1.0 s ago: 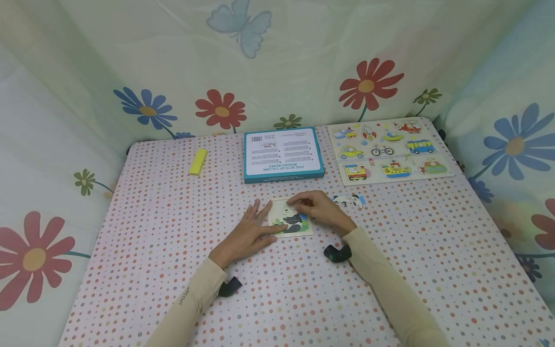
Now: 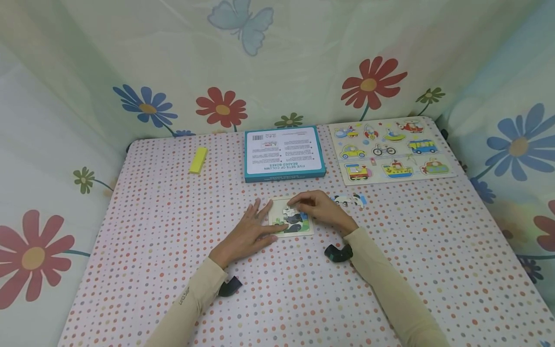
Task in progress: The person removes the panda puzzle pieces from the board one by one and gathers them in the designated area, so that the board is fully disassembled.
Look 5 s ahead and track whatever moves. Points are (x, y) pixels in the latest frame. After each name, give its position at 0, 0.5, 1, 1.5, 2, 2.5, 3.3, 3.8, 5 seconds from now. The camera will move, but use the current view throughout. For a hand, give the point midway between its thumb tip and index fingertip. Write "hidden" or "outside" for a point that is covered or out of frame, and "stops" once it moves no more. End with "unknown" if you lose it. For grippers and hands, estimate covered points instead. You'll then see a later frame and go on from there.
black and white panda chest puzzle piece: (290, 215) (291, 214) (291, 215) (291, 215) (290, 215) (291, 214) (290, 214) (293, 211) (343, 217)
right hand: (304, 206) (305, 205) (305, 204) (303, 205) (298, 210) (300, 207) (299, 206) (302, 205) (358, 211)

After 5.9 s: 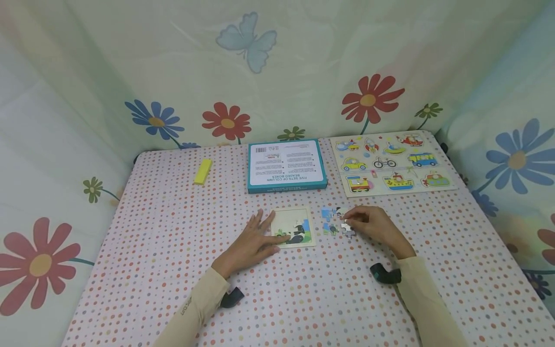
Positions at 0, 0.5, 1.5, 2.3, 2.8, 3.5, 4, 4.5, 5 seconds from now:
right hand: (358, 221) (359, 220) (312, 220) (314, 220) (313, 220) (313, 221) (313, 221) (314, 219) (317, 215)

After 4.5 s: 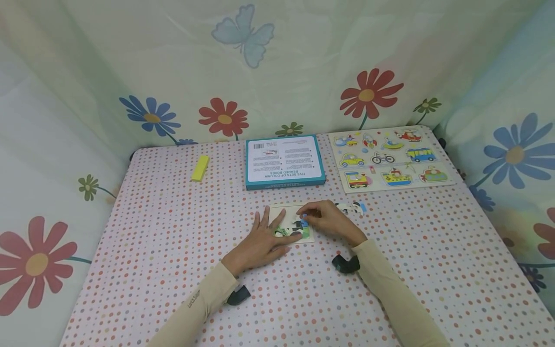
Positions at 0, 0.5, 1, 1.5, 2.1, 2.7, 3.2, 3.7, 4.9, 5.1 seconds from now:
blue and black panda puzzle edge piece: (302, 222) (305, 219) (339, 207) (367, 216) (367, 226) stops
right hand: (313, 216) (316, 212) (351, 200) (379, 210) (379, 221) (379, 218) (377, 212) (308, 216) (294, 224) (294, 223)

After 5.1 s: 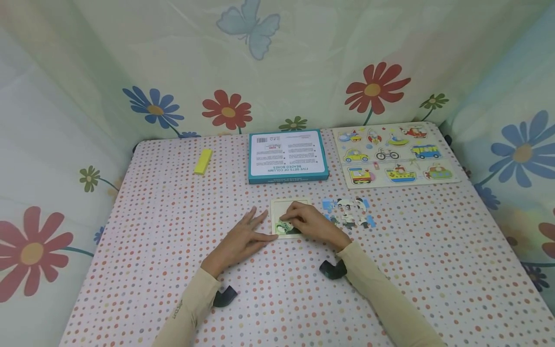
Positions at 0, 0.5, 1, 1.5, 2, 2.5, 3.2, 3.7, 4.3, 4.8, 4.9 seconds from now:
green puzzle corner piece with panda paw and leaves: (282, 228) (282, 228) (283, 228) (282, 228) (282, 227) (282, 224) (310, 211) (333, 233) (334, 239) stops
right hand: (297, 219) (298, 218) (298, 217) (296, 219) (295, 221) (296, 217) (325, 202) (348, 225) (348, 233) stops

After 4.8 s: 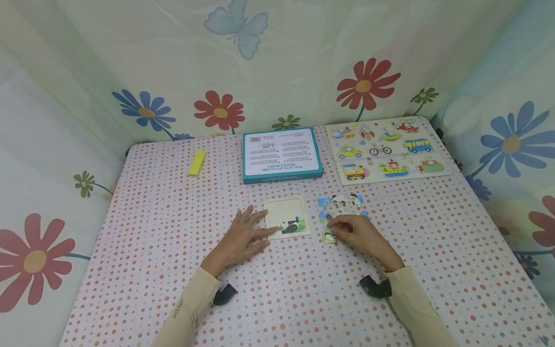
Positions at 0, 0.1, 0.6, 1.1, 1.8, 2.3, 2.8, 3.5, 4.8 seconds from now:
black panda belly puzzle piece with grass: (290, 227) (290, 227) (290, 227) (290, 227) (289, 229) (289, 228) (289, 228) (287, 228) (303, 215)
right hand: (344, 230) (343, 230) (342, 226) (301, 215) (299, 218) (300, 220) (300, 220) (298, 223) (317, 208)

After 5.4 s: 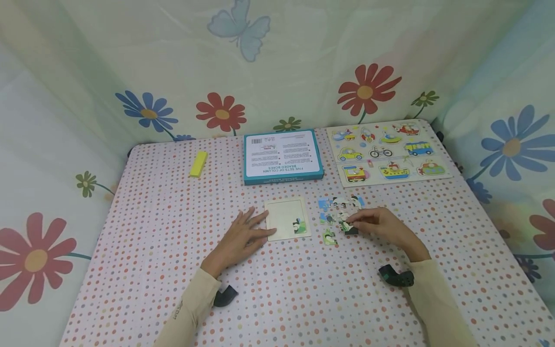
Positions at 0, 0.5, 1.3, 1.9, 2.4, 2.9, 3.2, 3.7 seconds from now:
right hand: (363, 223) (362, 230) (361, 231) (360, 226) (314, 215) stops

